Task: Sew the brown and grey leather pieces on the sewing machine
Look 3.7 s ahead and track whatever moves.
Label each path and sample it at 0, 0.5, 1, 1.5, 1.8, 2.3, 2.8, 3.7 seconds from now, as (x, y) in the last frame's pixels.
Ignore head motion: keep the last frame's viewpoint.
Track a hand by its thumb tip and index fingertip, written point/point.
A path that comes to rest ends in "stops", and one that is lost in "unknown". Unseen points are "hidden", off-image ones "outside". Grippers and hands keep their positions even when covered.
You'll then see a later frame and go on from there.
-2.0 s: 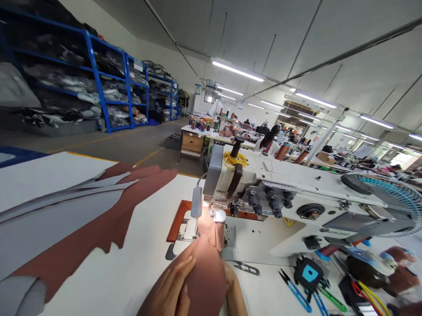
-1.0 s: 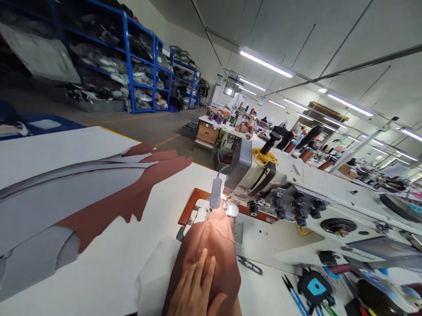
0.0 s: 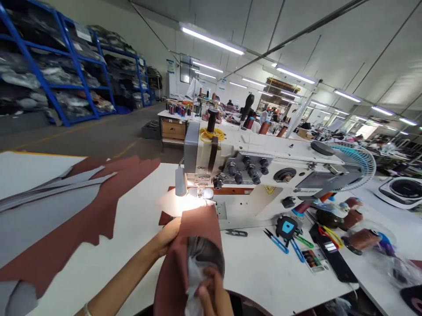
brown and grey stitched leather piece: (195, 250) (182, 248) (185, 249) (184, 249) (183, 249) (180, 250) (180, 252) (181, 255)
left hand: (198, 224)/(202, 220) (190, 240)/(196, 218) (183, 247)/(191, 242) (200, 229)/(202, 221) (196, 230)/(201, 212) (201, 227)/(207, 218) (191, 241)/(202, 230) (198, 241)/(199, 237)
right hand: (199, 292)/(199, 273) (201, 223)/(201, 217) (193, 251)/(201, 243) (196, 252)/(197, 249) (201, 246)/(205, 249) (192, 254)/(184, 261) (205, 237)/(200, 243) (211, 230)/(213, 234)

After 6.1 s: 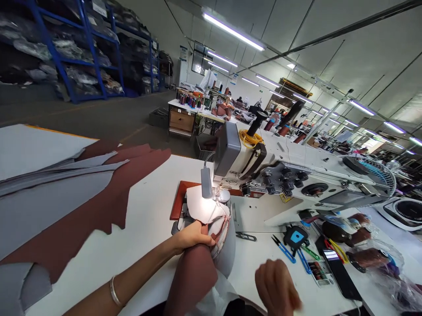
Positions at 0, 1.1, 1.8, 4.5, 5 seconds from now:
brown and grey stitched leather piece: (201, 257) (200, 258) (202, 258) (209, 247) (209, 244)
left hand: (214, 245)/(218, 225) (216, 244)/(218, 229) (208, 238)/(202, 235) (180, 253)/(192, 232) unknown

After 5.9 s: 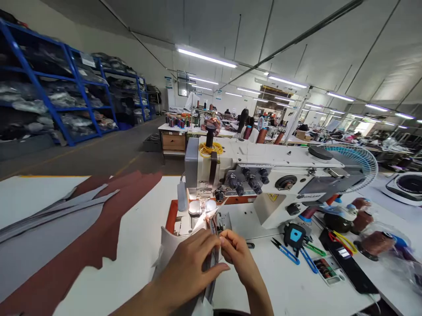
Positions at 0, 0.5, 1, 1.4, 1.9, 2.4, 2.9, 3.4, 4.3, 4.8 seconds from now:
brown and grey stitched leather piece: (191, 268) (199, 279) (175, 284) (167, 280) (174, 273) (172, 265) (174, 262) (174, 273) (174, 278) (174, 279)
left hand: (220, 255)/(216, 252) (211, 243)/(209, 248) (185, 245)/(188, 252) (167, 239)/(171, 238) (173, 229)/(167, 232) (160, 230)/(169, 235) (164, 227)/(170, 234) (181, 231)/(177, 237) (185, 227)/(189, 235) (182, 231)/(184, 235)
right hand: (221, 236)/(222, 245) (225, 245)/(219, 253) (181, 268)/(172, 260) (172, 257)/(164, 267) (183, 226)/(177, 230) (182, 219)/(175, 224) (175, 215)/(175, 223) (187, 226)/(188, 227) (193, 228)/(192, 232) (199, 222)/(197, 228)

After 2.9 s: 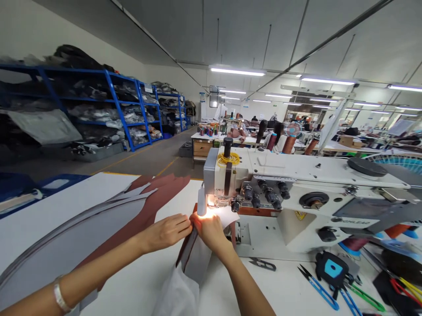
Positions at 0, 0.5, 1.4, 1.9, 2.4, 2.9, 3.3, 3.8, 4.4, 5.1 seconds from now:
brown and grey stitched leather piece: (191, 262) (190, 273) (189, 278) (190, 278) (190, 279) (195, 276) (195, 270) (197, 271) (200, 266) (199, 269)
left hand: (185, 227)/(190, 234) (199, 234)/(196, 238) (202, 230)/(205, 239) (200, 233)/(201, 238) (199, 234)/(190, 236) (201, 234)/(195, 239) (198, 232)/(197, 226) (215, 233)/(214, 237) (198, 223)/(196, 234) (201, 227)/(198, 238)
right hand: (196, 218)/(195, 225) (205, 230)/(205, 231) (209, 232)/(209, 237) (216, 228)/(214, 234) (210, 228)/(208, 234) (235, 227)/(234, 233) (226, 231)/(225, 236) (214, 234)/(215, 241) (228, 226)/(225, 232) (204, 250)/(208, 251)

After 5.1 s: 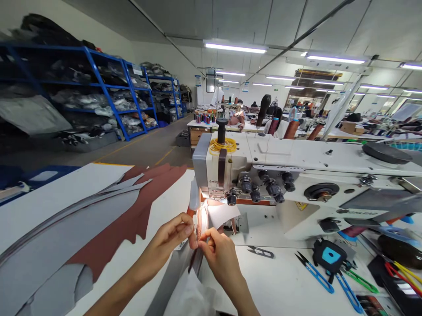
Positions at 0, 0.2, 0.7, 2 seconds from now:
brown and grey stitched leather piece: (191, 268) (191, 268) (191, 265) (203, 256)
left hand: (192, 224)/(189, 236) (182, 219)/(178, 231) (183, 230)/(185, 234) (202, 250)/(203, 259)
right hand: (199, 245)/(203, 246) (204, 245)/(206, 251) (232, 219)/(231, 227) (247, 246)/(243, 242)

